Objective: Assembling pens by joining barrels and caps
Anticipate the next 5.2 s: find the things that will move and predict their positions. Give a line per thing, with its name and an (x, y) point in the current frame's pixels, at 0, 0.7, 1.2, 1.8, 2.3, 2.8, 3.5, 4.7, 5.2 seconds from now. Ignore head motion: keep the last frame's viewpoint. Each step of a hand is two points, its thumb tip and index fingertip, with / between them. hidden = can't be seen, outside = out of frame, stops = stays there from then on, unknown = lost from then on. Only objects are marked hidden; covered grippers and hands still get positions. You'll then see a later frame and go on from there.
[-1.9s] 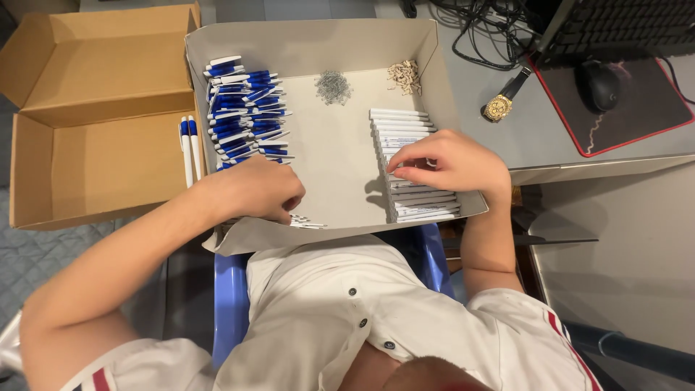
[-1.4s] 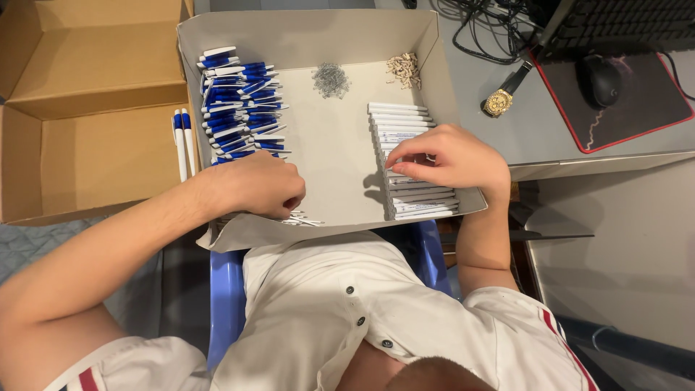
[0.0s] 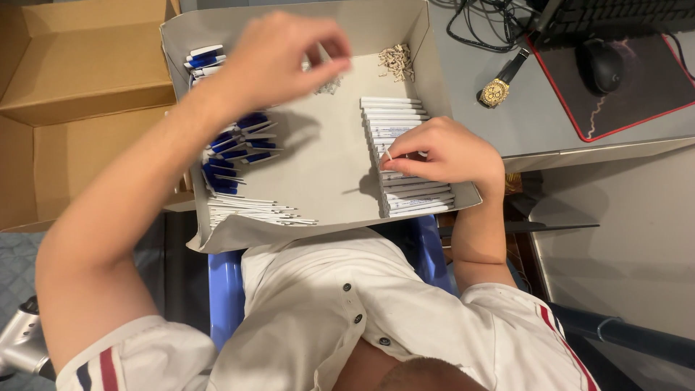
thin white ink refill: (389, 156) (388, 169) (387, 169) (387, 169) (387, 168) (386, 168) (383, 163) (373, 173) (368, 175)
left hand: (348, 64)/(344, 63) (296, 75)/(298, 73) (296, 72)/(300, 74) (295, 75)/(299, 72) (294, 71)/(298, 60) (302, 77)/(293, 74) (297, 98)/(297, 102) (346, 176)/(342, 181) (339, 175)/(334, 184)
right hand: (386, 165)/(392, 170) (386, 177)/(391, 179) (386, 176)/(391, 179) (385, 176)/(391, 179) (384, 177)/(389, 178) (386, 175)/(390, 179) (384, 174)/(402, 177) (386, 175)/(379, 177) (388, 172)/(380, 176)

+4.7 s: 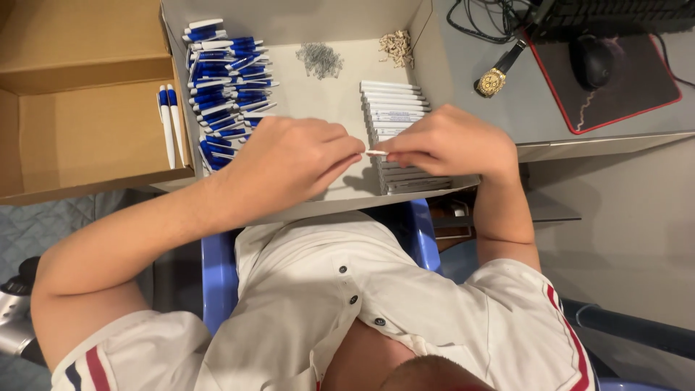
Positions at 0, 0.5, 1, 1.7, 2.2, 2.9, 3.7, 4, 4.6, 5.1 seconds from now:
thin white ink refill: (377, 153) (375, 152) (373, 155) (369, 154) hidden hidden (305, 155) (305, 160) (292, 147) (313, 142)
small metal spring: hidden hidden hidden hidden hidden hidden (314, 154) (313, 160) (307, 146) (329, 141)
white printed pen barrel: (389, 84) (389, 84) (389, 84) (389, 84) (389, 84) (389, 84) (383, 84) (382, 84) (381, 55) (374, 125)
left hand: (353, 152)/(349, 157) (348, 149)/(342, 159) (351, 157)/(348, 158) (345, 154)/(343, 153) (370, 176)/(380, 165) (312, 160)/(319, 154) (286, 169)/(317, 139) (289, 171)/(309, 153) (288, 146)/(286, 146) (306, 138)/(307, 136)
right hand: (390, 156)/(383, 158) (393, 152)/(385, 156) (391, 160)/(373, 151) (388, 159)/(375, 149) (379, 165)/(374, 164) (386, 81)/(383, 76) (390, 81)/(389, 82) (390, 78)/(388, 81) (390, 70)/(397, 62) (361, 122)/(350, 112)

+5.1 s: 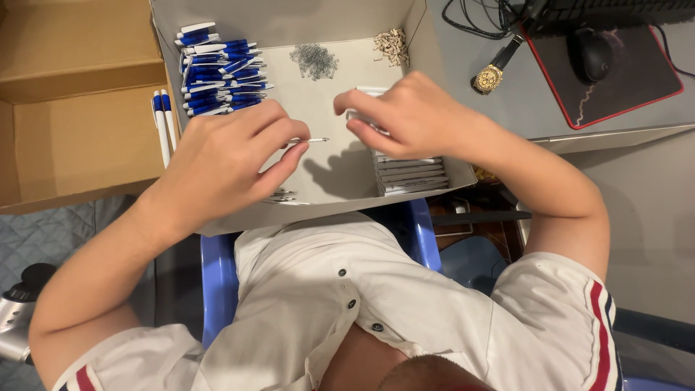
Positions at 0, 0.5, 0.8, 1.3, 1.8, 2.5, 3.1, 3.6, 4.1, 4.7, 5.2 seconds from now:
thin white ink refill: (305, 141) (332, 153) (328, 154) hidden hidden hidden hidden hidden hidden hidden hidden
white printed pen barrel: (367, 123) (369, 155) (363, 153) (352, 156) (356, 155) (329, 157) (324, 165) (321, 158) (330, 161) (331, 167) (324, 164)
small beige plastic click piece: hidden hidden hidden hidden hidden hidden hidden (354, 47) (335, 150) hidden hidden
left hand: (298, 137)/(299, 135) (320, 150)/(319, 148) (327, 153)/(327, 147) (330, 159)/(326, 156) (331, 161)/(316, 154) (331, 163)/(314, 160) (331, 164)/(318, 164) (331, 159)/(317, 157) (330, 163)/(322, 161) (328, 165)/(320, 165) (328, 165)/(319, 166)
right hand: (354, 120)/(343, 110) (353, 153)/(341, 146) (347, 158)/(348, 149) (340, 168)/(363, 160) (350, 76)/(367, 99) (385, 43)/(391, 49) (381, 46)/(387, 51) (364, 54)/(360, 48) (345, 150)/(342, 153) (341, 158)/(338, 164) (338, 159)/(335, 161)

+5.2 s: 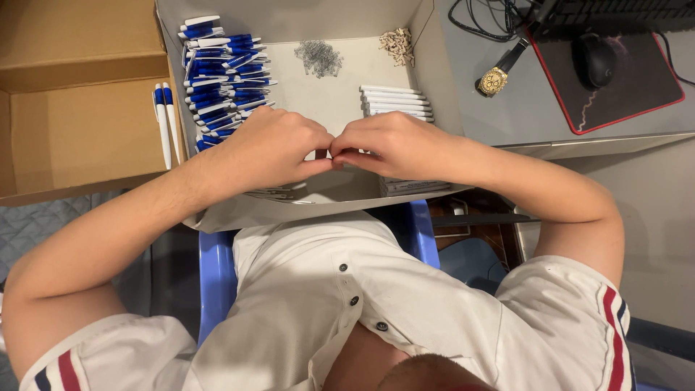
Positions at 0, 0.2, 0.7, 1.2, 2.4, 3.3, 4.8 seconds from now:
white printed pen barrel: (332, 159) (335, 160) (336, 156) (338, 153) (337, 156) (365, 144) (369, 157)
blue pen cap with white clip: hidden hidden hidden hidden hidden (315, 141) (334, 160)
left hand: (330, 162)/(321, 162) (327, 164)/(323, 158) (242, 112)/(236, 115) (247, 140)/(246, 132) (253, 136)/(250, 127) (316, 139)/(308, 132) (336, 170)/(339, 156)
right hand: (341, 156)/(338, 158) (342, 154)/(341, 157) (348, 156)/(332, 141) (346, 151)/(339, 146) (344, 153)/(340, 150) (347, 146)/(331, 135) (341, 168)/(349, 153)

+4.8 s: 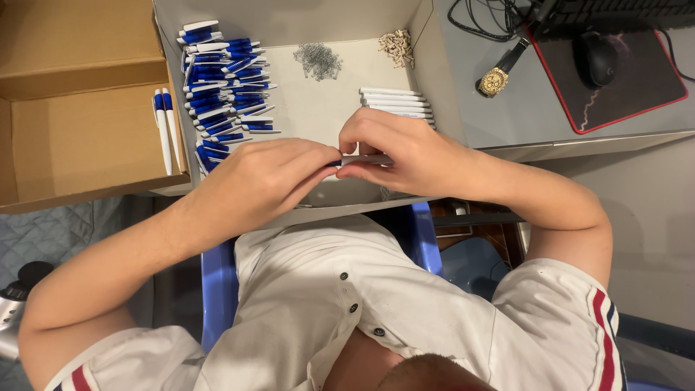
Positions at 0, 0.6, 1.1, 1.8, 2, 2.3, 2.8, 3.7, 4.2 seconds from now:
blue pen cap with white clip: (332, 164) (318, 163) (295, 179) (305, 174) stops
left hand: (335, 175)/(337, 160) (323, 170)/(325, 157) (311, 181)/(312, 168) (321, 173)/(327, 163) (325, 174)/(328, 162) (324, 174)/(330, 160) (322, 173)/(328, 160) (318, 171)/(324, 159) (321, 173)/(323, 157)
right hand: (340, 172)/(348, 156) (360, 173)/(351, 145) (406, 163)/(403, 156) (413, 158)/(401, 157) (412, 154)/(403, 157) (414, 148)/(406, 167) (420, 145)/(423, 187) (402, 152)/(398, 151) (413, 142)/(411, 170)

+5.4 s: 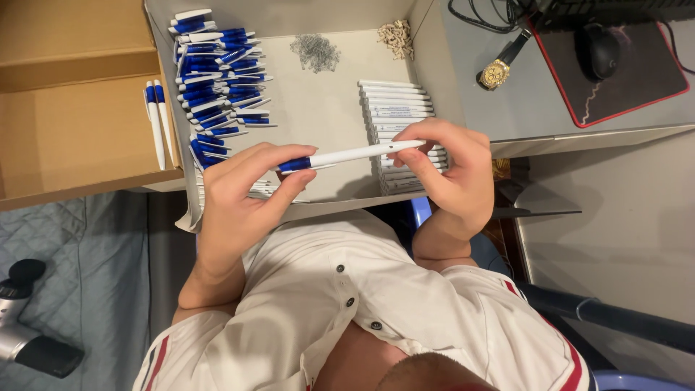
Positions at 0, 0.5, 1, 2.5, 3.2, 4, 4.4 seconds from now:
left hand: (312, 168)/(316, 153) (313, 169)/(319, 155) (316, 171)/(323, 156) (308, 162)/(308, 144) (301, 157)/(303, 143) (307, 161)/(305, 141) (306, 162)/(305, 144)
right hand: (401, 147)/(396, 146) (407, 144)/(400, 159) (417, 141)/(420, 180) (405, 146)/(399, 137) (399, 144)/(397, 142) (399, 145)/(396, 140) (399, 149)/(395, 146)

